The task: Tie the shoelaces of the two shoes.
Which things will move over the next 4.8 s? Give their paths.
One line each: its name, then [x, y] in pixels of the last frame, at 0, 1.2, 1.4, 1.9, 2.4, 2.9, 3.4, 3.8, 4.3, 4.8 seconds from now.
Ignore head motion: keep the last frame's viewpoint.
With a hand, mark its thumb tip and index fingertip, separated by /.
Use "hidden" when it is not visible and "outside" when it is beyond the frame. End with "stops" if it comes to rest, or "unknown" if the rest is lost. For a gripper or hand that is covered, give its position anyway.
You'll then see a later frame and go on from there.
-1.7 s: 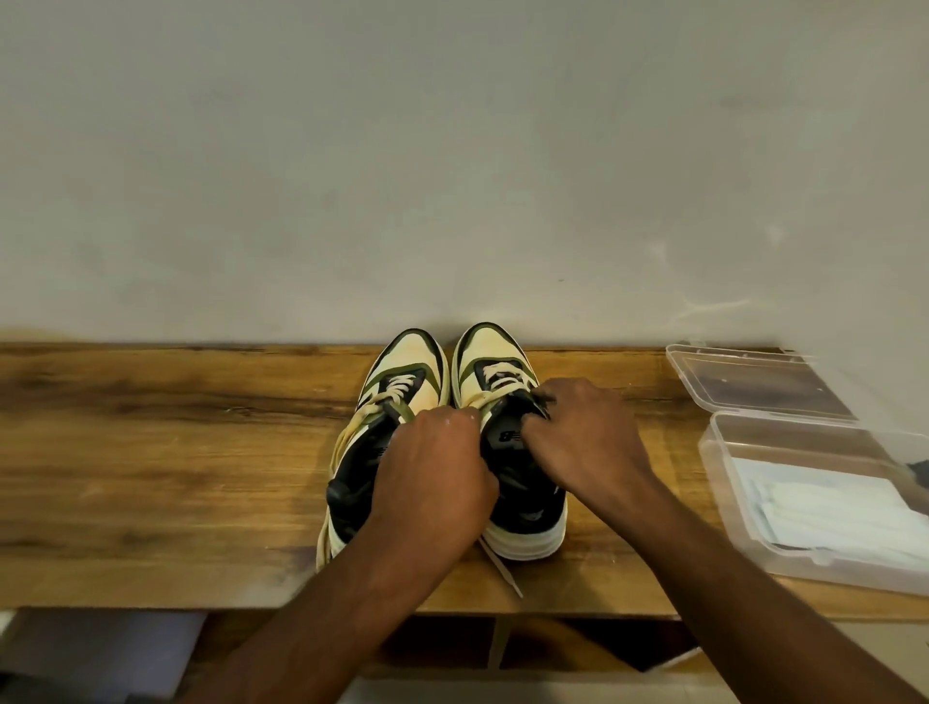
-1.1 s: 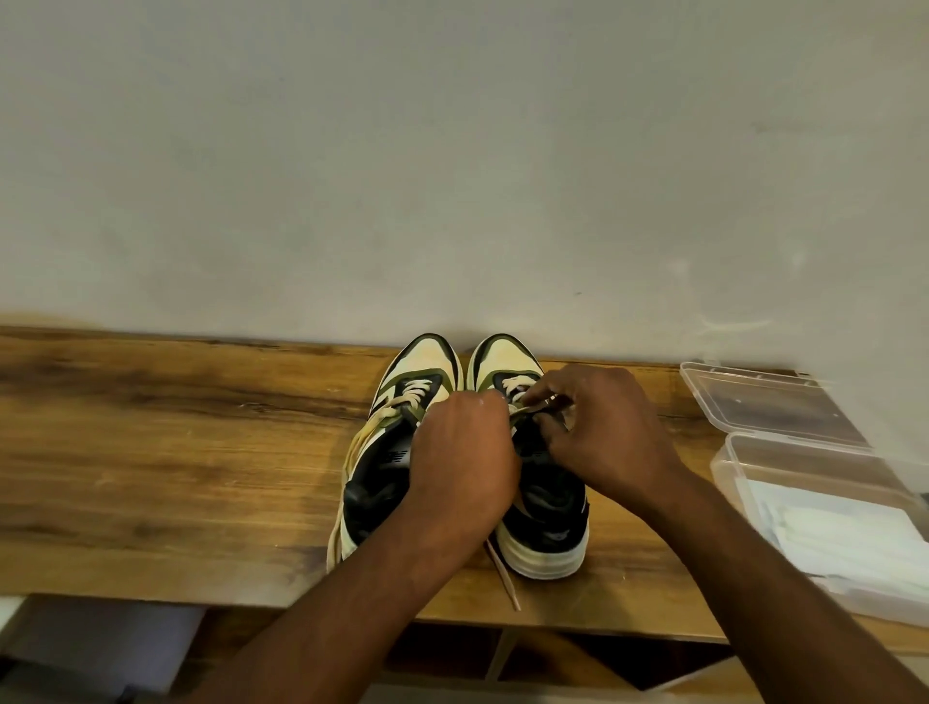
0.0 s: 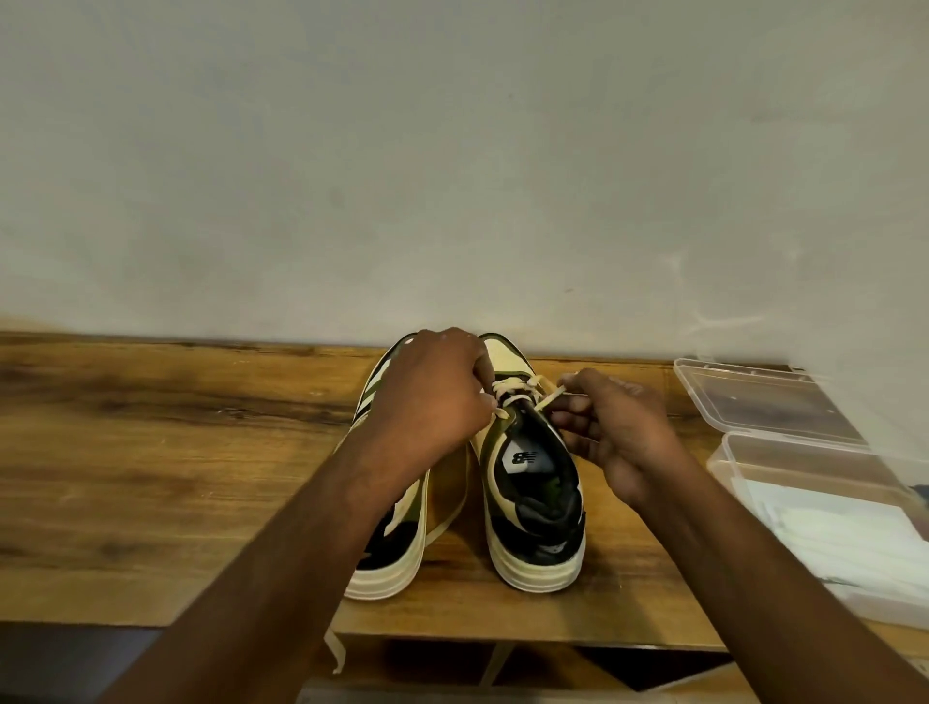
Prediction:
cream, green and black sneaker: [527, 462] [531, 459] [530, 459] [563, 476] [575, 476] [560, 481] [563, 482] [565, 482] [564, 478] [559, 476]
left hand: [491, 401]/[490, 384] [510, 396]/[505, 394] [508, 392]/[499, 382] [562, 392]/[544, 362] [519, 415]/[531, 342] [540, 423]/[517, 408] [559, 421]/[555, 420] [563, 382]/[553, 373] [579, 318]/[541, 318] [549, 283]/[529, 284]
right hand: [565, 379]/[559, 386] [533, 400]/[540, 408] [532, 395]/[536, 401] [566, 396]/[574, 401] [579, 399]/[589, 407] [567, 407]/[571, 412] [562, 400]/[566, 406] [566, 362]/[561, 367] [579, 323]/[573, 316] [565, 287]/[557, 276]

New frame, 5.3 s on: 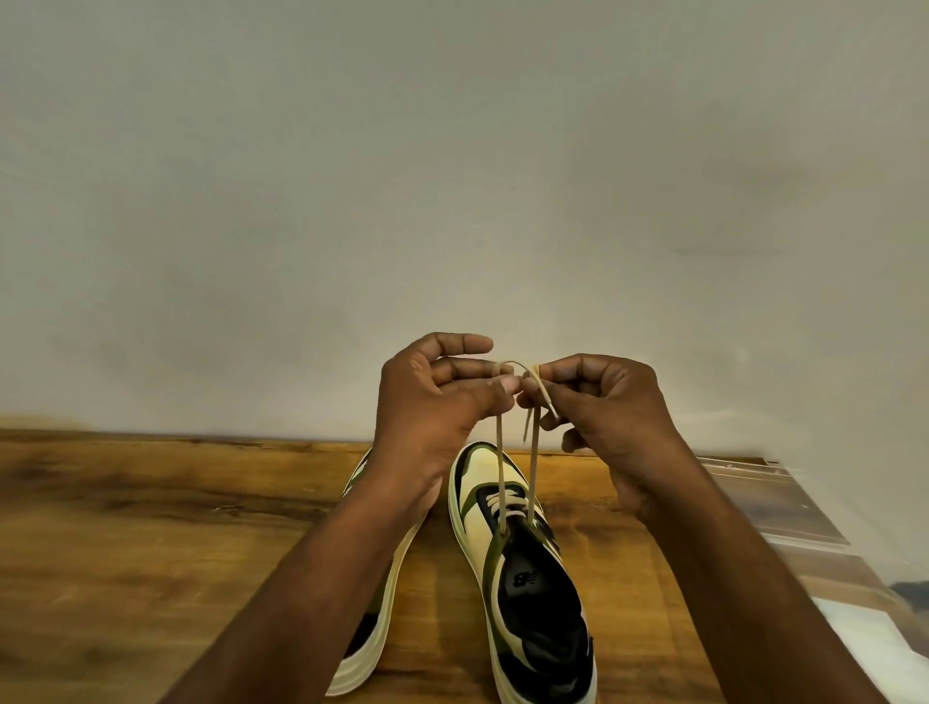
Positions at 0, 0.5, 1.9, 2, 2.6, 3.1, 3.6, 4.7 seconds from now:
cream, green and black sneaker: [523, 573] [517, 553] [507, 573] stops
left hand: [510, 385]/[488, 347] [510, 324]/[491, 286] [501, 301]/[478, 260] [510, 302]/[486, 261] [511, 320]/[497, 302] [518, 327]/[502, 317] [532, 346]/[531, 325] [504, 349]/[512, 361]
right hand: [536, 382]/[531, 378] [540, 354]/[537, 334] [530, 302]/[525, 293] [525, 305]/[518, 293] [537, 294]/[517, 305] [549, 287]/[531, 294] [557, 289]/[537, 292] [530, 305]/[511, 312]

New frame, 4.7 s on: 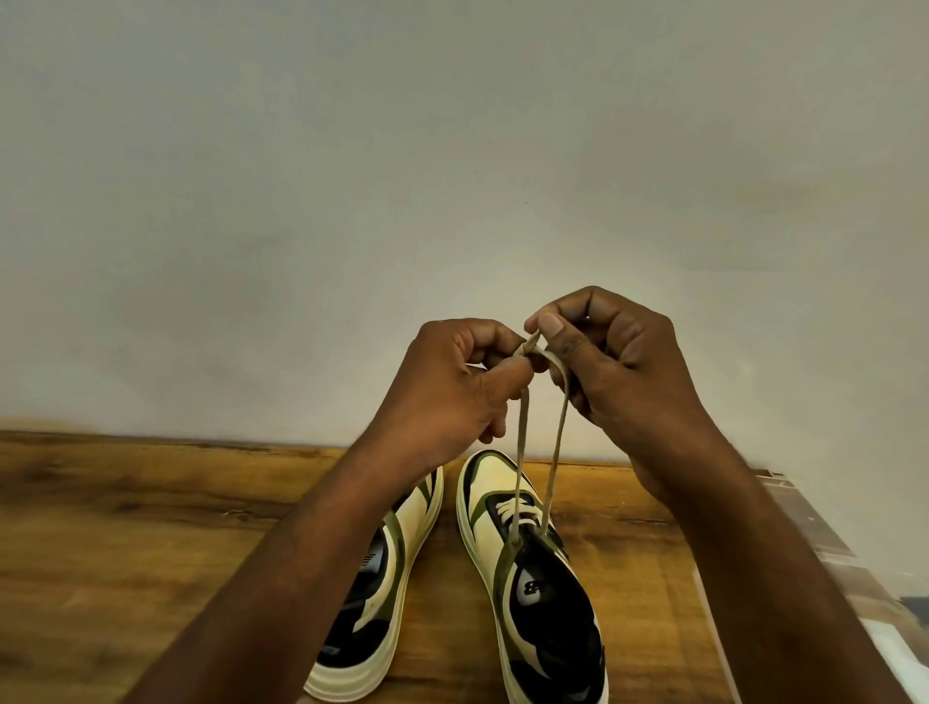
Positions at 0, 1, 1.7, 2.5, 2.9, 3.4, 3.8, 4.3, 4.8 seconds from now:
left hand: [522, 359]/[530, 371] [496, 373]/[489, 365] [429, 382]/[440, 381] [397, 479]/[385, 481] [382, 513]/[364, 503] [349, 548]/[331, 540] [351, 544]/[331, 534] [412, 532]/[398, 491] [504, 534]/[505, 528]
right hand: [550, 317]/[531, 324] [573, 327]/[555, 336] [612, 362]/[608, 369] [615, 497]/[617, 481] [611, 489]/[623, 480] [632, 524]/[646, 512] [633, 530]/[648, 512] [600, 522]/[594, 504] [547, 552]/[554, 542]

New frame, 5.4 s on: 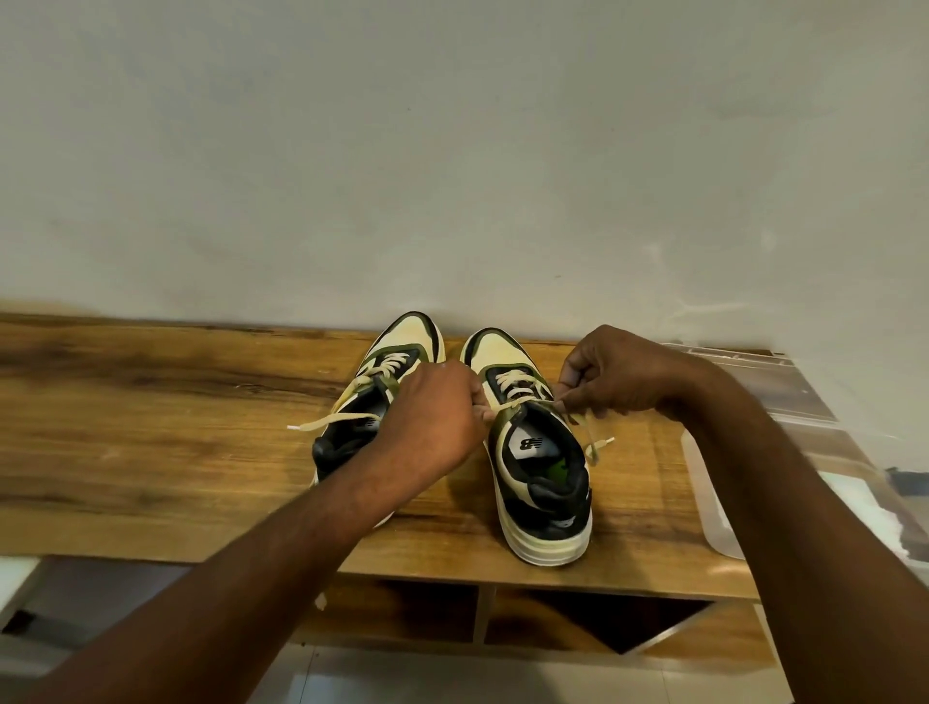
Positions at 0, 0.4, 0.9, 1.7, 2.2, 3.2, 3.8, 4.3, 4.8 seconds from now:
left hand: [491, 408]/[487, 415] [490, 381]/[495, 409] [501, 345]/[518, 349] [519, 367]/[512, 338] [516, 364]/[511, 351] [513, 360]/[503, 352] [509, 358]/[505, 351] [505, 362]/[501, 359] [502, 360]/[489, 361]
right hand: [558, 408]/[564, 407] [573, 410]/[575, 408] [544, 344]/[530, 350] [536, 355]/[532, 347] [524, 367]/[521, 354] [525, 362]/[521, 348] [522, 365]/[524, 376] [506, 378]/[521, 364] [516, 374]/[514, 374]

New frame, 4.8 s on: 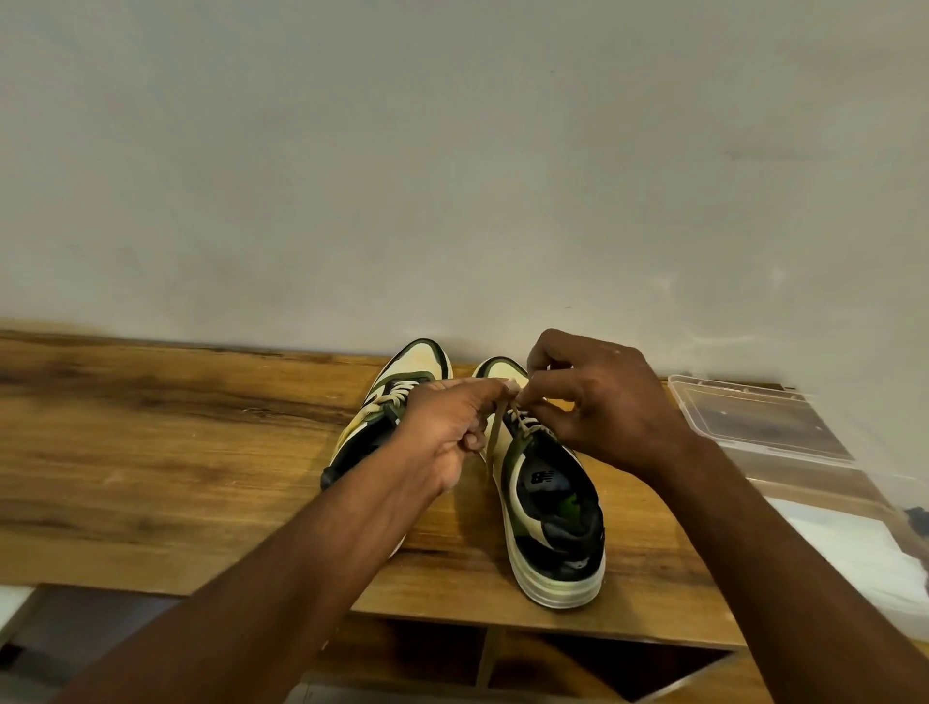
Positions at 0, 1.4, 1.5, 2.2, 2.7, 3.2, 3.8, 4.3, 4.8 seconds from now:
cream, green and black sneaker: [539, 476] [537, 476] [537, 477] [549, 477] [551, 478] [556, 474] [618, 478] [616, 483] [616, 469]
cream, green and black sneaker: [376, 428] [376, 428] [376, 428] [376, 428] [376, 428] [376, 428] [376, 428] [376, 428] [380, 450]
left hand: [513, 392]/[501, 392] [486, 426]/[494, 427] [479, 425]/[491, 427] [483, 442]/[498, 449] [489, 438]/[493, 439] [575, 495]/[527, 425] [622, 491]/[580, 415] [559, 413]/[541, 366] [389, 388]/[366, 348]
right hand: [528, 407]/[527, 407] [589, 427]/[601, 420] [594, 431]/[602, 422] [622, 432]/[628, 422] [614, 454]/[617, 445] [580, 478]/[574, 444] [624, 480]/[648, 463] [575, 449]/[587, 379] [426, 414]/[450, 395]

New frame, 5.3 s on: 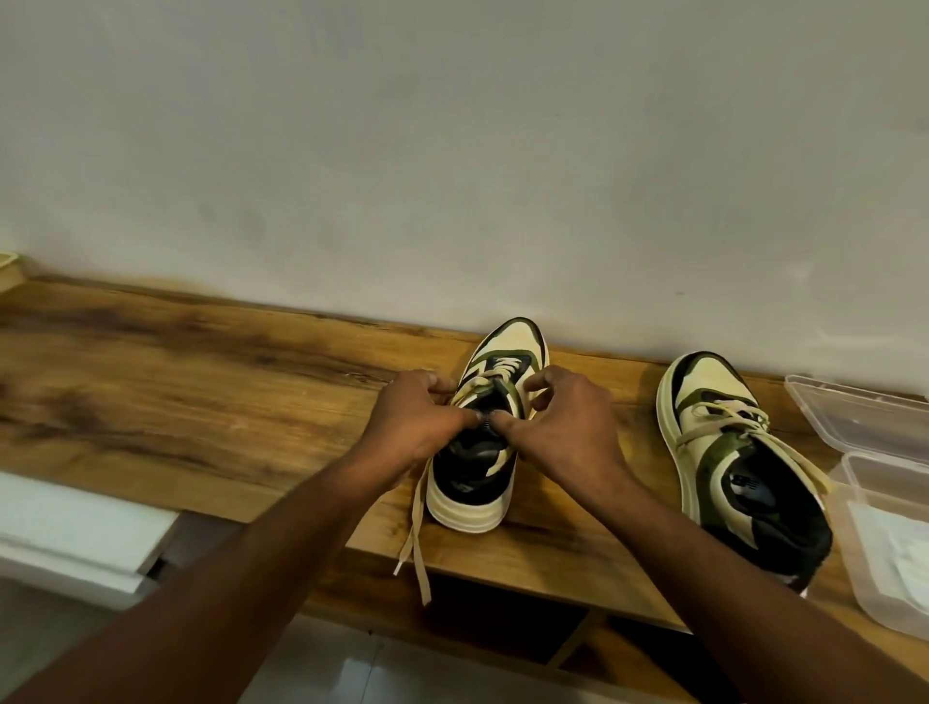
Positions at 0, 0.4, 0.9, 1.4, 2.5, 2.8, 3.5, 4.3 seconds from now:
cream, green and black sneaker: [485, 422] [502, 425] [568, 445] stops
left hand: [478, 417]/[464, 388] [492, 411]/[473, 384] [573, 439]/[544, 404] [541, 405]/[532, 386] [537, 346]/[536, 334] [509, 347]/[509, 332] [556, 409]/[566, 398] [577, 387]/[564, 379]
right hand: [491, 409]/[524, 380] [517, 408]/[536, 378] [590, 431]/[606, 399] [599, 380]/[596, 378] [609, 369]/[593, 378] [597, 379]/[588, 369] [585, 398]/[582, 376] [592, 369]/[592, 374]

